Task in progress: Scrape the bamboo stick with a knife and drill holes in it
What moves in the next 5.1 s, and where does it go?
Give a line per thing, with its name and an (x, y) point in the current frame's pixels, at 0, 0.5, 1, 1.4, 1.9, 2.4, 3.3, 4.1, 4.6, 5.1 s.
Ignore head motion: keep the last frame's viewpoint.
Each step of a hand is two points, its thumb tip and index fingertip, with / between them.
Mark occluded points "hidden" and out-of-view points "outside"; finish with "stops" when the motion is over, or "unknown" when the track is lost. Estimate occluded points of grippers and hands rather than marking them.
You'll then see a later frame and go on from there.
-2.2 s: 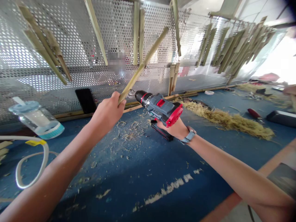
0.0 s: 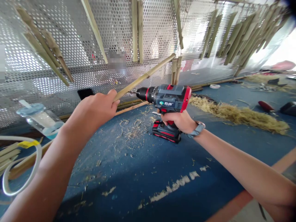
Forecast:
long split bamboo stick: (124, 92) (118, 97) (114, 95) (128, 95) (151, 110) (135, 100) (130, 82) (132, 85) (134, 86) (136, 86)
red and gray cordless drill: (168, 106) (155, 115) (162, 109) (178, 101) (173, 101) (167, 104) (156, 114) hidden hidden (157, 115)
left hand: (116, 102)/(112, 102) (117, 104)/(113, 107) (110, 104)/(104, 109) (121, 107)/(117, 111) (149, 120)/(143, 123) (117, 122)/(108, 127) (109, 110)/(101, 118) (111, 111)/(103, 120) (111, 112)/(104, 120) (113, 114)/(109, 117)
right hand: (162, 118)/(163, 117) (153, 126)/(154, 123) (156, 122)/(156, 118) (169, 110)/(166, 106) (163, 111)/(160, 104) (161, 115)/(158, 109) (151, 123)/(150, 118) unknown

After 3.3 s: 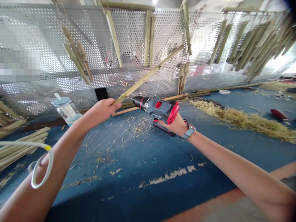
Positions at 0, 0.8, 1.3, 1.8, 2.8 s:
long split bamboo stick: (140, 83) (142, 85) (143, 86) (145, 86) (142, 89)
red and gray cordless drill: (160, 112) hidden hidden (161, 111) (167, 110)

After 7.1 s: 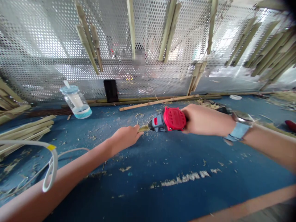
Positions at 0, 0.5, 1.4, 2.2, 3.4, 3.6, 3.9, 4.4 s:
long split bamboo stick: (145, 128) (163, 126) (163, 126) (153, 131) (173, 53) (175, 63) (174, 56) (171, 59)
red and gray cordless drill: (172, 120) (177, 145) (190, 171) (242, 128) (190, 119) (195, 119) (198, 119) hidden
left hand: (141, 136)/(136, 131) (141, 140)/(136, 135) (141, 139)/(137, 134) (120, 146)/(108, 150) (136, 91)/(131, 91) (138, 94)/(134, 94) (140, 92)/(135, 94) (140, 93)/(138, 95)
right hand: (183, 129)/(185, 127) (190, 141)/(184, 143) (205, 172)/(201, 173) (224, 137)/(223, 136) (176, 128)/(180, 133) (178, 126)/(181, 132) (179, 125)/(182, 132) unknown

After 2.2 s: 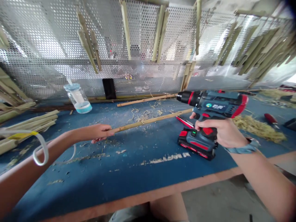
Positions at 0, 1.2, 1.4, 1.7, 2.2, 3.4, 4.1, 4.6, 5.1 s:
long split bamboo stick: (146, 122) (158, 55) (160, 64) (158, 58) (156, 61) (158, 66) (164, 76) (170, 77) (167, 79)
red and gray cordless drill: (209, 114) (172, 109) (176, 108) (178, 108) hidden hidden (183, 107) (184, 106) (186, 106)
left hand: (116, 134)/(107, 138) (129, 86)/(125, 87) (132, 89)/(128, 90) (132, 88)/(128, 90) (133, 89)/(131, 90) (133, 90)/(131, 90) (135, 94)/(132, 95) (137, 94)/(133, 96) (136, 96)/(133, 96)
right hand: (197, 121)/(197, 122) (161, 116)/(165, 121) (163, 114)/(166, 120) (164, 114)/(167, 120) unknown

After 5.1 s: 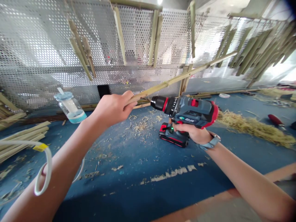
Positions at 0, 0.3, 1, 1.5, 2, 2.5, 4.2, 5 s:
long split bamboo stick: (166, 84) (163, 87) (145, 112) (144, 121) (148, 121) (142, 127) (139, 118) (131, 131)
red and gray cordless drill: (189, 114) (191, 114) (192, 114) (194, 114) (210, 121) (217, 112) (266, 115) (226, 139)
left hand: (132, 105)/(129, 104) (133, 106)/(128, 104) (130, 121)/(126, 119) (131, 130)/(126, 128) (119, 135)/(114, 132) (114, 144)/(112, 144) (98, 131)/(98, 135) (201, 196)/(194, 165)

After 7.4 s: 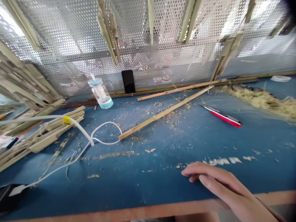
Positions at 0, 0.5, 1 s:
right hand: (198, 173)/(186, 174) (203, 171)/(191, 175) (211, 108)/(226, 115)

